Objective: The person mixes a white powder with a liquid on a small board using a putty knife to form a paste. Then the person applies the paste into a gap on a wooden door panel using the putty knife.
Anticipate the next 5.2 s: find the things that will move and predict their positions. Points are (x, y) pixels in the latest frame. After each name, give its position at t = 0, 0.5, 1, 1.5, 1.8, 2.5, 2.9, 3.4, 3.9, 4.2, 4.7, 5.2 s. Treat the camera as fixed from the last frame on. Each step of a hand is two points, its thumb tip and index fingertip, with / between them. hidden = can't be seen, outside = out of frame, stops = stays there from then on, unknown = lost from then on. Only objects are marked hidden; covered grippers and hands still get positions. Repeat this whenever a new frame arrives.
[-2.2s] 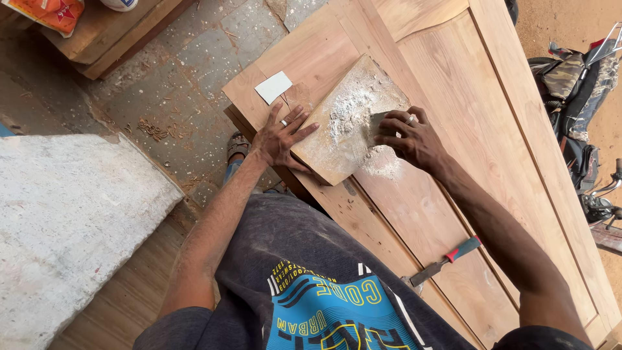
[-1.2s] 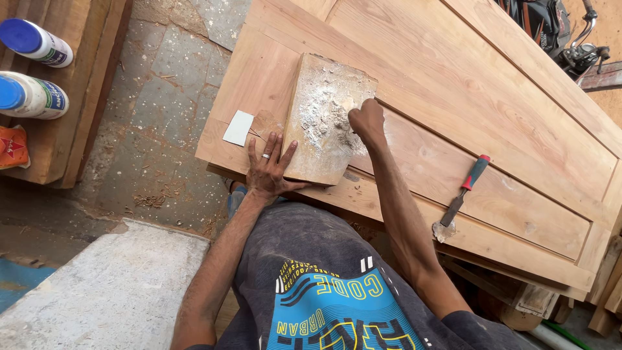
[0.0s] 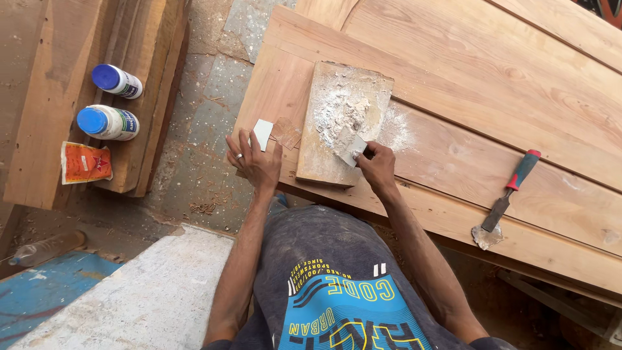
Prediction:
clean rectangular metal scraper blade: (261, 134) (244, 133) (242, 128) (241, 130) (374, 160) (417, 123) (421, 124) (421, 136) (431, 149) (450, 142) (439, 150) (418, 117)
left hand: (280, 148)/(252, 134) (254, 142)/(238, 138) (241, 138)/(231, 136) (240, 137)/(222, 132) (356, 159)/(349, 151) (380, 214)/(365, 210) (372, 222)/(356, 215) (369, 221)/(356, 213) (413, 192)/(400, 174) (430, 168)/(403, 141) (451, 163)/(432, 125) (418, 209)/(413, 192)
right hand: (356, 156)/(356, 150) (363, 157)/(358, 157) (386, 162)/(381, 163) (407, 163)/(401, 166) (432, 174)/(430, 154) (412, 125)/(410, 122) (421, 128)/(415, 123) (418, 132)/(405, 135) (425, 147)/(419, 147) (445, 140)/(443, 138) (428, 150)/(425, 148) (404, 123)/(405, 121)

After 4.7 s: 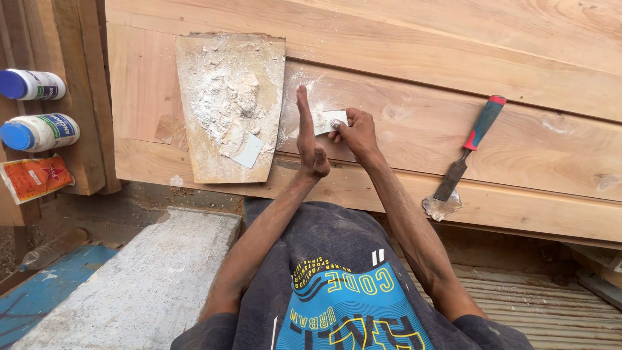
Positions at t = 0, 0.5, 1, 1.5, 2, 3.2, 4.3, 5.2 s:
clean rectangular metal scraper blade: (329, 122) (266, 77) (298, 85) (313, 118) (304, 116) (347, 111) (375, 95) (328, 124)
left hand: (315, 145)/(296, 94) (287, 208)/(291, 183) (273, 188)/(274, 171) (265, 200)/(278, 182) (260, 210)/(277, 188) (302, 139)/(296, 100) (242, 165)/(217, 157) (198, 166)/(161, 145)
right hand: (331, 120)/(329, 117) (260, 98)/(262, 94) (299, 106)/(291, 98) (316, 127)/(308, 121) (317, 132)/(303, 135) (348, 118)/(347, 119) (373, 102)/(384, 101) (261, 154)/(277, 140)

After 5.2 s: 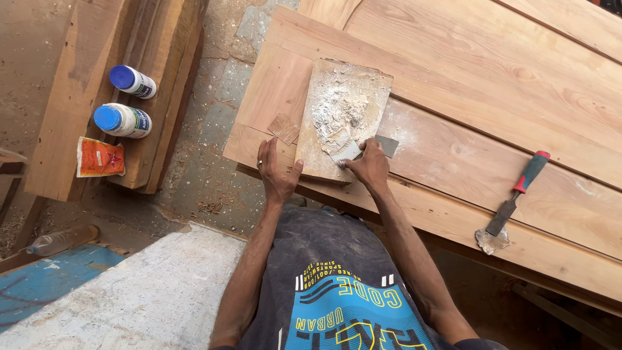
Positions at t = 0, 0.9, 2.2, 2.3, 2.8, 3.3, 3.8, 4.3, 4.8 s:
putty-smeared flat metal scraper blade: (346, 153) (310, 90) (357, 166) (363, 159) (387, 148) (406, 152) (400, 138) (376, 125) (367, 132)
left hand: (303, 162)/(276, 139) (308, 190)/(294, 133) (344, 162)/(352, 169) (346, 160)/(351, 170) (353, 149)/(357, 158) (361, 152)/(363, 158) (361, 145)/(366, 150) (344, 127)/(348, 137) (344, 133)/(343, 149)
right hand: (348, 163)/(365, 153) (362, 116)/(359, 110) (355, 181)/(351, 166) (355, 177)/(354, 165) (397, 170)/(412, 133) (378, 177)/(397, 131) (379, 159)/(392, 142) (387, 151)/(393, 127) (372, 157)/(377, 129)

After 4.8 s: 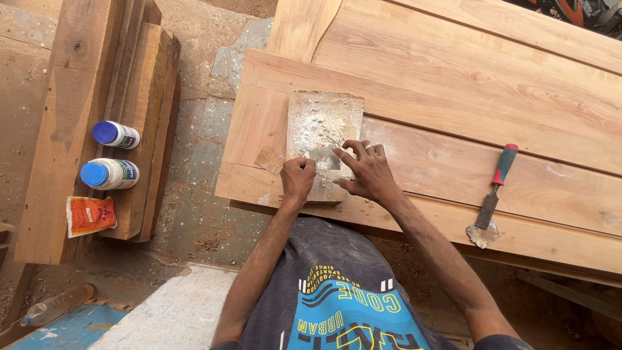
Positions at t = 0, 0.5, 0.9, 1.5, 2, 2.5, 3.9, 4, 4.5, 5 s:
putty-smeared flat metal scraper blade: (324, 158) (329, 123) (327, 150) (334, 145) (341, 143) (317, 169) (338, 138) (338, 141) (338, 149) (341, 135)
left hand: (310, 160)/(312, 174) (310, 211)/(276, 167) (306, 220)/(271, 173) (309, 219)/(270, 175) (317, 220)/(277, 176) (321, 215)/(283, 168) (324, 223)/(293, 176) (323, 224)/(291, 178) (323, 215)/(287, 174) (322, 217)/(289, 172)
right hand: (339, 177)/(337, 152) (337, 127)/(330, 125) (341, 150)/(331, 149) (337, 141)/(330, 144) (350, 150)/(336, 150) (331, 173)/(324, 185) (345, 132)/(347, 134) (348, 136)/(351, 139) (343, 124)/(347, 131) (352, 147)/(335, 143)

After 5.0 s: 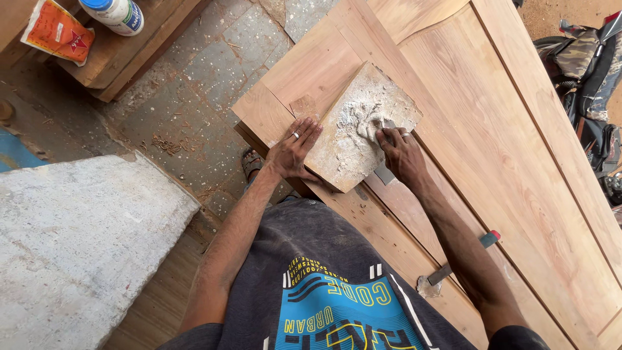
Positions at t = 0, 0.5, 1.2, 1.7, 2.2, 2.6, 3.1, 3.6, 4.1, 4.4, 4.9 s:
putty-smeared flat metal scraper blade: (386, 128) (348, 116) (378, 131) (372, 102) (371, 129) (367, 136) (373, 129) (352, 85) (370, 128) (371, 111) (372, 107)
left hand: (318, 190)/(317, 129) (319, 187)/(317, 127) (315, 188)/(314, 127) (314, 188)/(315, 129) (314, 185)/(314, 128) (311, 183)/(311, 125) (310, 184)/(309, 125) (310, 180)/(311, 121) (310, 181)/(308, 123) stops
right hand: (388, 146)/(376, 131) (350, 114)/(345, 118) (374, 147)/(366, 133) (381, 102)/(376, 102) (376, 132)/(379, 145) (378, 125)/(379, 130) (375, 140)/(364, 130) (359, 80)/(351, 86) (368, 141)/(359, 130) (379, 117)/(374, 112) (378, 107)/(373, 104)

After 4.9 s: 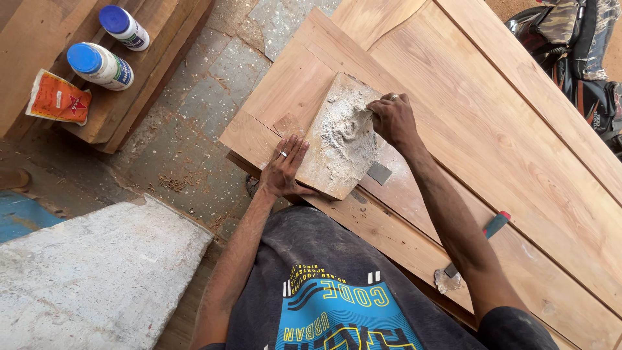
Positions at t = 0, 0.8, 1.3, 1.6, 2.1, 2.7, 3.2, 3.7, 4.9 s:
putty-smeared flat metal scraper blade: (367, 113) (364, 114) (363, 124) (364, 116) (366, 134) (359, 126) (373, 141) (373, 119) (368, 162)
right hand: (374, 111)/(368, 109) (378, 120)/(375, 115) (375, 128)/(369, 129) (375, 108)/(371, 111) (376, 138)/(376, 152) (362, 132)/(360, 144) (374, 149)/(364, 138) (382, 120)/(377, 123) (383, 145)/(376, 151)

